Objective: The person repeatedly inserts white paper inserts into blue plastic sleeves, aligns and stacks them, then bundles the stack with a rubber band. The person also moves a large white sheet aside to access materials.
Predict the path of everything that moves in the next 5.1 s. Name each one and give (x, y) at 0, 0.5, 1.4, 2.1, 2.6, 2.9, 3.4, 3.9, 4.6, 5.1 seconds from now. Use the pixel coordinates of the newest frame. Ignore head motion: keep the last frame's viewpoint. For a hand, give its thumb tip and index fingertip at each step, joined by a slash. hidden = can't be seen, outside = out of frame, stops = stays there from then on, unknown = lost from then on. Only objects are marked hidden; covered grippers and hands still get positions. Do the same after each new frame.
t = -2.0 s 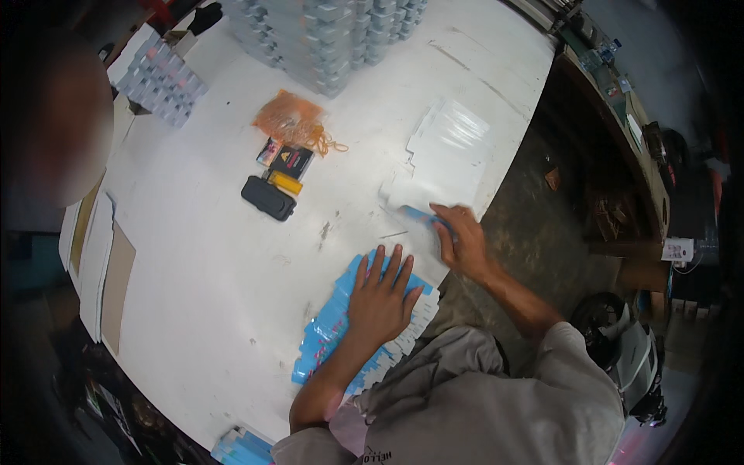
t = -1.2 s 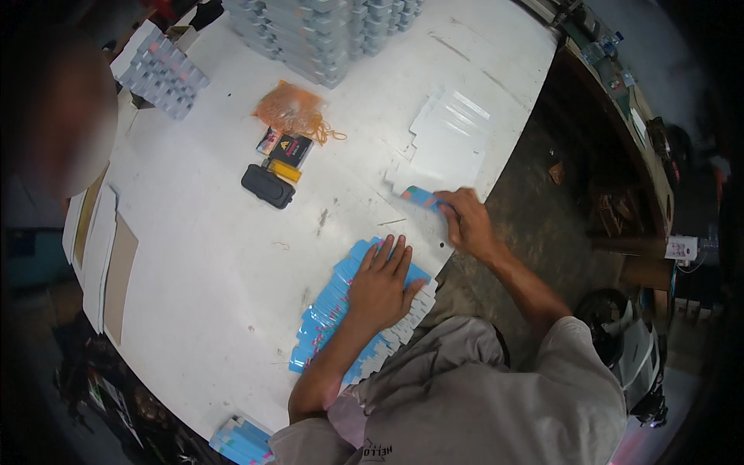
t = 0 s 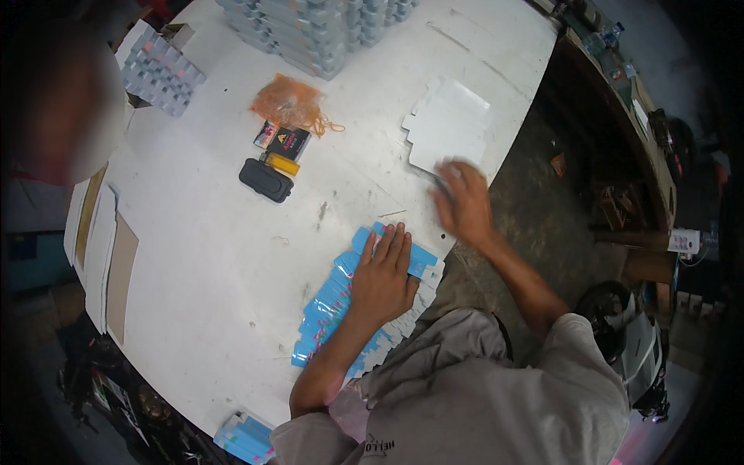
blue and white sleeve blank: (444, 145) (428, 197) hidden hidden hidden hidden hidden hidden hidden hidden
blue and white sleeve blank: hidden (447, 130) (412, 209) hidden hidden hidden hidden hidden hidden hidden
blue and white sleeve blank: hidden hidden (449, 140) (413, 203) hidden hidden hidden hidden hidden hidden
blue and white sleeve blank: hidden hidden hidden (450, 137) (430, 186) (401, 235) (419, 228) hidden hidden hidden
blue and white sleeve blank: hidden hidden hidden hidden (453, 132) (453, 132) (453, 132) (444, 149) (410, 258) hidden
blue and white sleeve blank: hidden hidden hidden hidden hidden hidden hidden hidden (445, 144) (419, 197)
right hand: (438, 195)/(438, 171) (433, 210)/(429, 183) (426, 219)/(420, 201) (427, 221)/(420, 202) (443, 198)/(434, 178) (429, 239)/(424, 228) (438, 230)/(437, 226) (437, 173)/(443, 147) (430, 221)/(429, 203) (427, 208)/(424, 189)

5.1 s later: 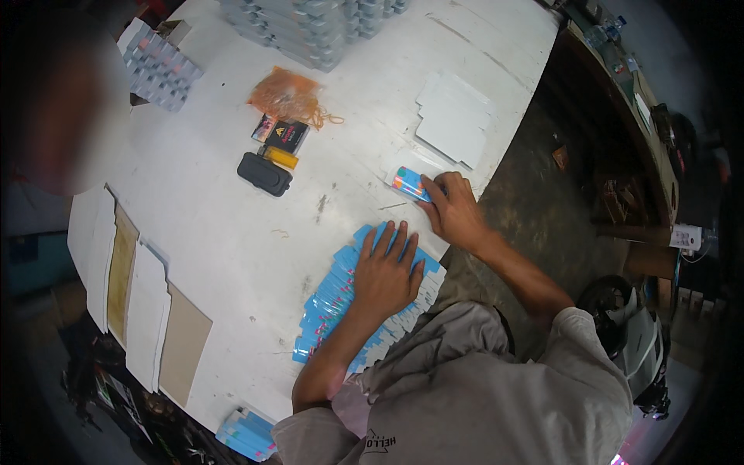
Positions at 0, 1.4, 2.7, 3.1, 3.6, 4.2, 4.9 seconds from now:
blue and white sleeve blank: hidden hidden (431, 129) (430, 132) (411, 212) hidden hidden
blue and white sleeve blank: hidden hidden hidden hidden hidden (439, 153) (419, 182)
left hand: (419, 265)/(415, 235) (431, 270)/(410, 232) (420, 265)/(419, 229) (427, 268)/(413, 230) (418, 267)/(415, 226) (439, 275)/(408, 227) (431, 266)/(417, 230)
right hand: (427, 200)/(424, 181) (434, 240)/(432, 222) (427, 204)/(422, 183) (451, 166)/(443, 148) (428, 241)/(419, 233) (439, 196)/(440, 176) (427, 207)/(425, 187)

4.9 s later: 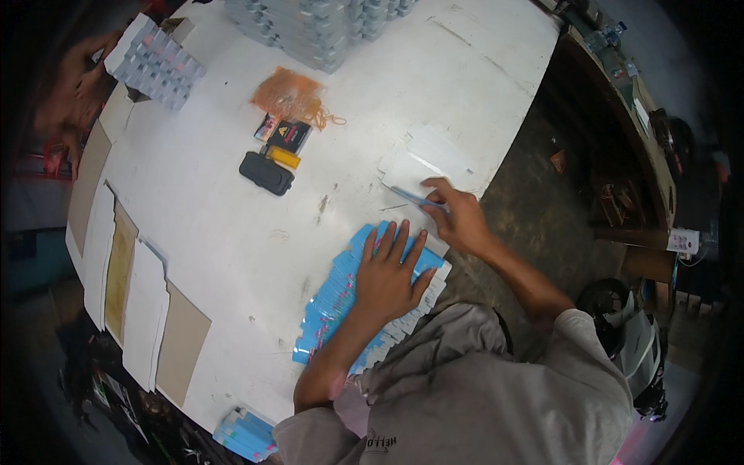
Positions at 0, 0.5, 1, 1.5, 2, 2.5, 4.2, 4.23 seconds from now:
stack of folded blue sleeves: (359, 298) (359, 298) (359, 298) (359, 298) (359, 298) (359, 298) (351, 317) (347, 316)
blue and white sleeve blank: (421, 184) (403, 215) (411, 215) (430, 187) (401, 242) hidden hidden hidden
left hand: (431, 268)/(418, 232) (418, 265)/(418, 223) (416, 273)/(410, 228) (424, 264)/(405, 238) (414, 267)/(409, 225) (428, 277)/(403, 237) (403, 301)/(342, 275) (402, 304)/(340, 277)
right hand: (428, 209)/(427, 189) (426, 221)/(421, 204) (420, 235)/(420, 237) (433, 197)/(437, 176) (421, 238)/(418, 230) (437, 223)/(415, 207) (360, 284)/(343, 237) (359, 284)/(343, 236)

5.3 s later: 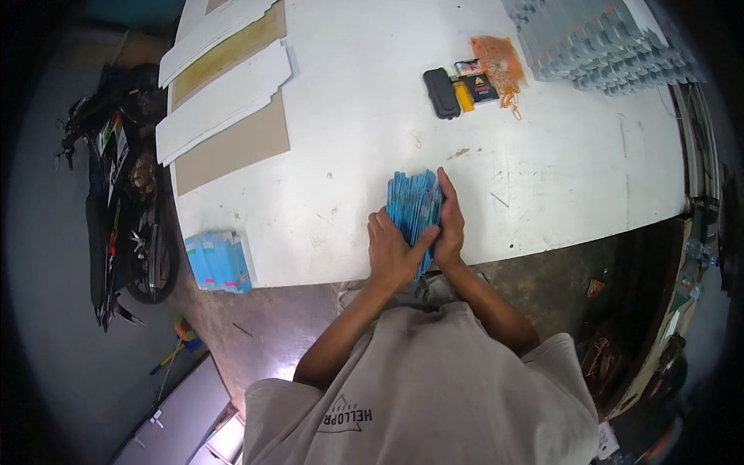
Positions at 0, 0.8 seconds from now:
stack of folded blue sleeves: (414, 213) (428, 195)
left hand: (433, 233)/(389, 213) (424, 235)/(396, 179)
right hand: (447, 207)/(438, 174) (462, 203)/(451, 170)

